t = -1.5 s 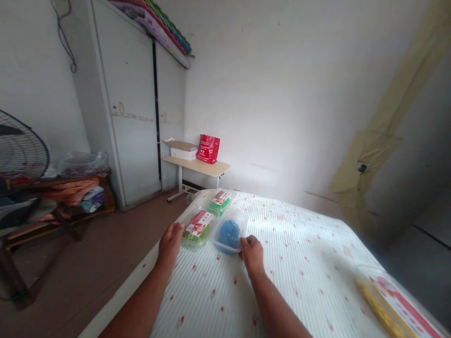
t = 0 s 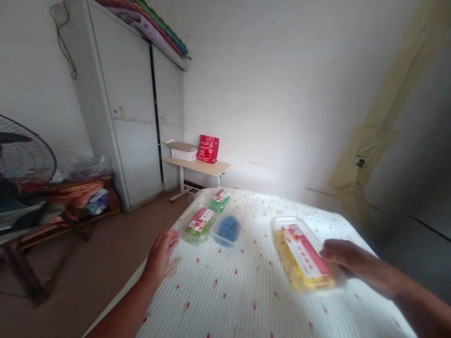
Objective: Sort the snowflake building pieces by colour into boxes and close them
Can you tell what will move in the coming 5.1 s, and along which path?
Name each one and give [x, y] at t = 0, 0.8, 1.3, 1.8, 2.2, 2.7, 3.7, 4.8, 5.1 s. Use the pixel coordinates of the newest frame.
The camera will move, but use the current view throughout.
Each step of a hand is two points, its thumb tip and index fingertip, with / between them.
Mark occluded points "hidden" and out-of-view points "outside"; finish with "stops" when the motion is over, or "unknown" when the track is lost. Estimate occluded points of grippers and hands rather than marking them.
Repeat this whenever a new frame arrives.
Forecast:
clear box of red pieces: hidden hidden hidden hidden [219, 292] [214, 288] [220, 287] [253, 296] [253, 289]
left hand: [171, 234]/[174, 233] [149, 263]/[158, 255] unknown

